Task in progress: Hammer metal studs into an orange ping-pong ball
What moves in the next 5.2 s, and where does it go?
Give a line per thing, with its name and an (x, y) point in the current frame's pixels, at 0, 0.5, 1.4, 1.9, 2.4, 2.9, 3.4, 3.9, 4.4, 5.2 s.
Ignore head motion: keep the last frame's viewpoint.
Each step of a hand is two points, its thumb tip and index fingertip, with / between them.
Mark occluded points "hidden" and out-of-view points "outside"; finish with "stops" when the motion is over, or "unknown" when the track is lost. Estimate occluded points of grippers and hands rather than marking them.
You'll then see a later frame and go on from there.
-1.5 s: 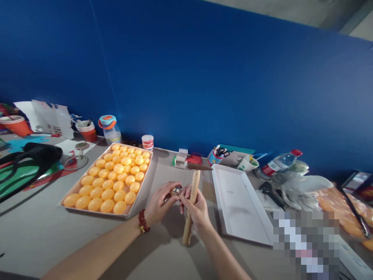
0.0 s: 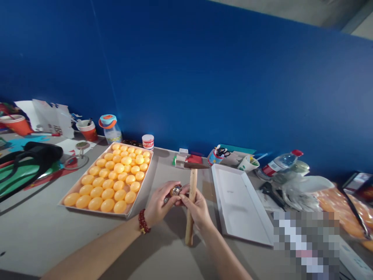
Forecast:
left hand: (177, 197)/(180, 184) (178, 197)/(180, 185) (178, 197)/(182, 185) (177, 195)/(181, 186) (173, 191)/(181, 188) (173, 190)/(179, 191) (174, 190)/(179, 191) (174, 189)/(177, 193) stops

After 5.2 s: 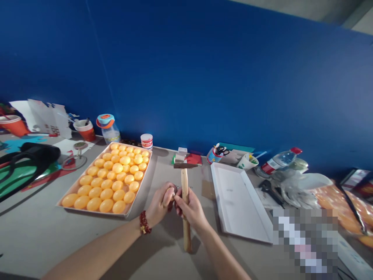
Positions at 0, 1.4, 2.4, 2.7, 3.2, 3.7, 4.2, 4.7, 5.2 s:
wooden-handled hammer: (185, 200) (192, 187) (188, 192) (188, 191) (192, 189) (196, 189) (192, 191) stops
orange ping-pong ball with metal studs: (172, 193) (168, 182) (165, 182) (164, 182) (166, 182) (169, 184) (173, 189) (167, 185) (165, 185)
left hand: (173, 188)/(176, 195) (173, 184)/(172, 174) (170, 183)/(170, 172) (170, 183)/(171, 172) (172, 185)/(174, 175) (174, 188)/(175, 177) (169, 184)/(179, 183) (167, 178)/(173, 183) (170, 182)/(170, 183)
right hand: (176, 194)/(179, 197) (188, 192)/(187, 190) (187, 196)/(184, 191) (187, 195)/(185, 192) (189, 192)/(188, 192) (191, 191)/(190, 190) (186, 195)/(184, 187) (186, 194)/(184, 188) (188, 192)/(186, 188)

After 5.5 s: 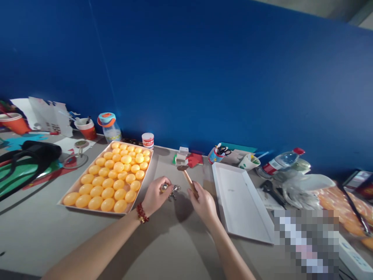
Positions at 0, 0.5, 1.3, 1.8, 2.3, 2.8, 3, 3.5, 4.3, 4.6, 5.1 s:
wooden-handled hammer: (191, 184) (191, 186) (189, 186) (185, 193) (186, 192) (184, 193) (183, 193) (192, 195) stops
orange ping-pong ball with metal studs: (164, 187) hidden hidden (171, 198) (172, 198) (172, 199) (173, 199) (175, 194) (181, 188) (181, 188) (179, 191)
left hand: (173, 186)/(171, 189) (177, 199)/(177, 198) (178, 196)/(179, 198) (179, 190)/(177, 195) (180, 191)/(177, 195) (179, 191)/(177, 192) (180, 191)/(178, 192) (178, 196)/(180, 188) (179, 194)/(182, 181) stops
right hand: (191, 190)/(190, 185) (190, 190)/(188, 185) (188, 192)/(186, 187) (180, 198)/(180, 196) (182, 196)/(183, 195) (182, 197)/(182, 197) (182, 197)/(181, 198) (185, 196)/(186, 197) (187, 194)/(189, 196) (186, 192)/(188, 194) (184, 194)/(186, 196)

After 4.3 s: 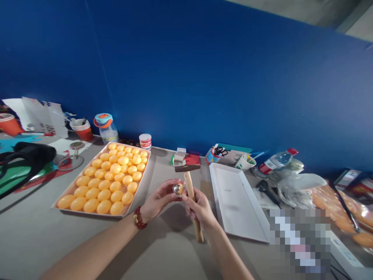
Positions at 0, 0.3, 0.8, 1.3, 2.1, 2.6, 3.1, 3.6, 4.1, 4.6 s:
orange ping-pong ball with metal studs: (178, 189) (178, 189) (176, 192) (177, 193) (177, 193) (177, 193) (177, 194) (168, 183) (164, 180) (164, 182)
left hand: (176, 195)/(179, 182) (178, 197)/(180, 181) (177, 197)/(180, 183) (177, 199)/(180, 186) (177, 198)/(180, 186) (177, 199)/(181, 187) (179, 200)/(181, 187) (171, 187)/(171, 175) (166, 182)/(167, 171) (168, 183)/(169, 173)

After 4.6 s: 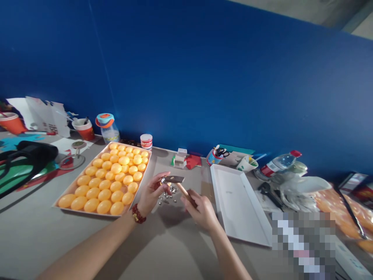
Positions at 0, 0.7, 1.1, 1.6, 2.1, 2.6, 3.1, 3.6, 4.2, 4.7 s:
orange ping-pong ball with metal studs: (164, 183) (176, 194) (176, 195) (173, 193) (169, 192) (164, 196) (161, 193) (164, 192) (165, 189) (162, 191)
left hand: (168, 184)/(169, 173) (177, 200)/(181, 188) (178, 201)/(182, 189) (176, 197)/(180, 187) (175, 195)/(176, 187) (174, 195)/(171, 194) (171, 187)/(169, 193) (167, 182)/(169, 191) (174, 188)/(173, 188) (160, 184)/(168, 188)
right hand: (185, 198)/(187, 204) (181, 201)/(182, 193) (182, 200)/(182, 195) (185, 198)/(184, 194) (184, 197)/(182, 193) (184, 197)/(181, 193) (183, 197)/(181, 194) (186, 196)/(183, 192) (187, 197)/(184, 195) (187, 205)/(184, 203)

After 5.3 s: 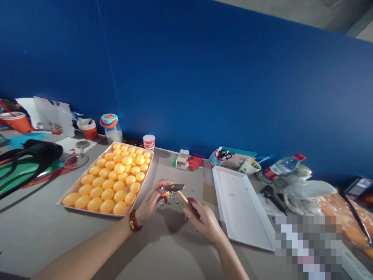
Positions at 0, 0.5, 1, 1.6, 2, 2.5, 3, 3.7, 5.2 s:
wooden-handled hammer: (188, 205) (183, 195) (180, 199) (195, 200) (194, 205) (193, 208) (191, 208) stops
orange ping-pong ball with metal studs: (164, 191) (162, 190) (168, 197) (172, 198) stops
left hand: (164, 188)/(170, 185) (167, 190)/(170, 187) (168, 199)/(172, 192) (171, 202)/(176, 192) (173, 204)/(178, 191) (176, 209)/(179, 195) (177, 206)/(181, 195) stops
right hand: (187, 210)/(184, 208) (185, 205)/(183, 202) (181, 203)/(179, 203) (186, 198)/(188, 200) (184, 205)/(186, 206) (186, 202)/(186, 205) (183, 203)/(183, 205) stops

